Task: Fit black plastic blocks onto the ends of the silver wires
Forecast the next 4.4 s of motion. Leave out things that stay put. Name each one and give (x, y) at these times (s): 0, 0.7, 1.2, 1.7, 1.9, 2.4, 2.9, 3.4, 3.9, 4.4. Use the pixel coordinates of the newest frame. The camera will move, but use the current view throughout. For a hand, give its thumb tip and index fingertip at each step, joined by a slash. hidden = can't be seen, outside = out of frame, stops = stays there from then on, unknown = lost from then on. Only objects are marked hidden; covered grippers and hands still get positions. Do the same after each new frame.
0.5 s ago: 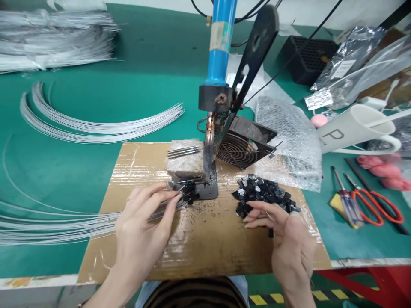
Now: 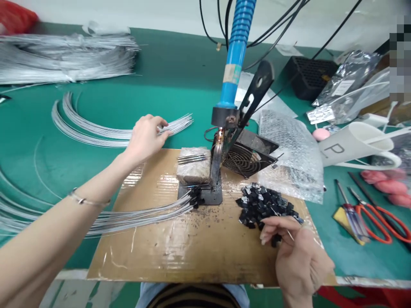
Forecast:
thin solder wire: (284, 224) (279, 221) (272, 219) (234, 251) (234, 241) (235, 247) (249, 231) (241, 236) stops
pair of silver wires: hidden (107, 133) (75, 167) (105, 183) (98, 184) (95, 198) (107, 197) (113, 200) stops
left hand: (172, 130)/(167, 128) (159, 127)/(157, 129) (131, 189)/(119, 192) (175, 221)/(163, 234) (169, 220)/(160, 230) unknown
right hand: (302, 227)/(266, 224) (295, 224)/(265, 224) (277, 220)/(259, 229) (193, 231)/(197, 245) (199, 225)/(205, 242) (200, 225)/(202, 241) (252, 215)/(221, 216) (210, 220)/(203, 218) (212, 220)/(208, 226) (214, 217)/(208, 222)

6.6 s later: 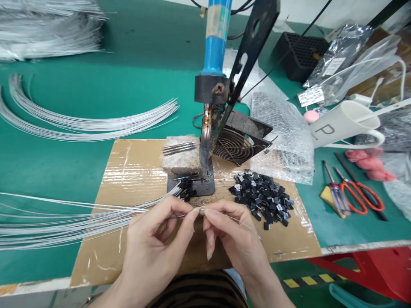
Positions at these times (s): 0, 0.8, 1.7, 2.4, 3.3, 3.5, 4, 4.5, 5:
thin solder wire: (236, 221) (252, 221) (265, 224) (250, 222) (242, 212) (234, 210) (230, 221) (232, 214) (235, 212)
pair of silver wires: (78, 204) (83, 209) (90, 208) (98, 200) (100, 194) (99, 192) (96, 188) (98, 185) (98, 183)
small black plastic block: hidden hidden (236, 202) (209, 206) (209, 202) (207, 198) (204, 190) (203, 184) (204, 182)
left hand: (195, 214)/(195, 223) (189, 207)/(190, 209) (189, 207)/(188, 212) (198, 210)/(198, 218) (200, 204)/(201, 212) (198, 200)/(199, 207) (197, 192)/(197, 199) (195, 187)/(196, 191) (195, 184)/(194, 188)
right hand: (207, 211)/(204, 219) (266, 201)/(228, 206) (242, 202)/(238, 201) (214, 200)/(212, 203) (240, 204)/(217, 186) (238, 205)/(230, 189) (218, 205)/(222, 217) (216, 199)/(222, 210) (217, 196)/(223, 206)

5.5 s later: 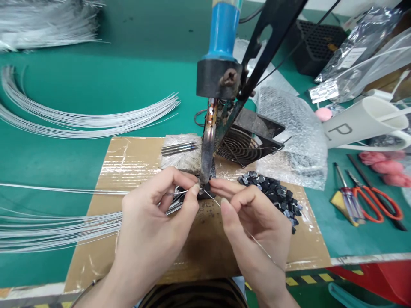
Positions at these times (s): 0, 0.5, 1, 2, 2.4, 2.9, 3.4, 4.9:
thin solder wire: (240, 224) (237, 224) (236, 225) (237, 227) (236, 227) (234, 227) (230, 226) (229, 226)
left hand: (195, 190)/(196, 194) (196, 189)/(197, 195) (196, 190)/(198, 196) (195, 190)/(197, 198) (195, 190)/(198, 198) (194, 192)/(198, 199) (194, 192)/(198, 199) (194, 193)/(198, 202)
right hand: (220, 203)/(225, 218) (218, 204)/(224, 219) (218, 206)/(222, 220) (218, 204)/(222, 219) (217, 205)/(221, 219) (216, 207)/(219, 219) (212, 211)/(215, 217) (213, 209)/(214, 215)

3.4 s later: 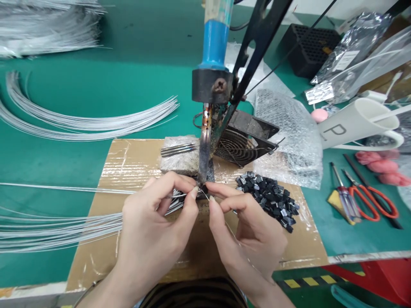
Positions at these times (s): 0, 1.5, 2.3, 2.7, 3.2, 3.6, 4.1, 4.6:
thin solder wire: (227, 224) (226, 224) (294, 216) (311, 225) (313, 224) (306, 223) (301, 222) (300, 224)
pair of silver wires: (78, 189) (77, 189) (65, 223) hidden hidden hidden hidden hidden
pair of silver wires: hidden hidden hidden hidden hidden hidden (62, 133) (46, 134)
small black plastic block: (203, 189) (203, 191) (184, 197) hidden hidden hidden hidden hidden
left hand: (193, 191)/(197, 199) (192, 193)/(196, 202) (168, 198)/(172, 195) (144, 126)/(141, 128) (141, 110)/(141, 115) (155, 129)/(154, 131) (160, 125)/(156, 125) (148, 124)/(148, 127)
right hand: (210, 210)/(213, 215) (211, 208)/(211, 213) (305, 205)/(277, 200) (350, 224)/(291, 199) (333, 215)/(287, 205) (314, 209)/(280, 205) (303, 206)/(274, 206) (301, 205)/(273, 206)

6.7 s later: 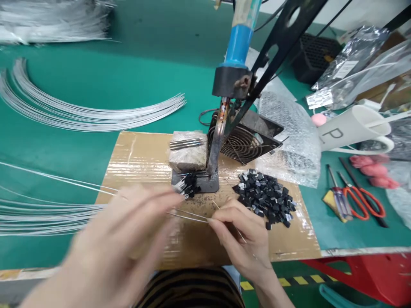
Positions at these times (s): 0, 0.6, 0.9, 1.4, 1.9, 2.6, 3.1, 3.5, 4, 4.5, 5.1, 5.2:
thin solder wire: (238, 231) (251, 223) (250, 227) (242, 223) stops
pair of silver wires: (90, 187) (106, 191) (108, 190) (102, 192) (102, 189) (100, 191) stops
left hand: (172, 226)/(197, 199) (200, 211)/(197, 225) (199, 210)/(195, 221) (201, 211)/(198, 222) (199, 214)/(199, 226) (198, 212)/(196, 220) (200, 210)/(198, 217) (198, 209)/(197, 215) (201, 212)/(199, 221) (199, 212)/(199, 216) (201, 212)/(199, 220) (201, 214)/(201, 220)
right hand: (211, 221)/(212, 232) (234, 205)/(216, 213) (236, 204)/(209, 209) (212, 212)/(206, 212) (214, 212)/(209, 220) (216, 209)/(210, 215) (220, 204)/(210, 209) (213, 208)/(207, 210) (215, 210)/(212, 218) (217, 209)/(211, 215) stops

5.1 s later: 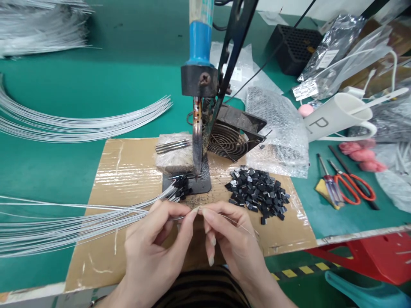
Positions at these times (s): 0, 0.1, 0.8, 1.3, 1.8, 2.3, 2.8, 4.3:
thin solder wire: (234, 221) (234, 221) (234, 221) (243, 218) (268, 234) (273, 232) (256, 224) (230, 220)
pair of silver wires: (80, 205) (80, 205) (79, 208) (79, 212) (95, 210) (89, 208) (89, 204) (89, 191)
small black plastic block: hidden hidden hidden hidden (234, 202) (235, 198) (212, 205) (200, 193)
left hand: (191, 214)/(191, 223) (192, 216)/(192, 223) (200, 217)/(193, 217) (188, 211)/(186, 211) (188, 212)/(188, 213) (188, 211)/(186, 214) (190, 211)/(187, 215) (192, 194)/(193, 201)
right hand: (206, 210)/(201, 216) (206, 211)/(201, 216) (207, 211)/(202, 217) (254, 199)/(219, 205) (239, 207)/(234, 202) (238, 203)/(238, 199) (213, 202)/(212, 203) (221, 203)/(224, 217)

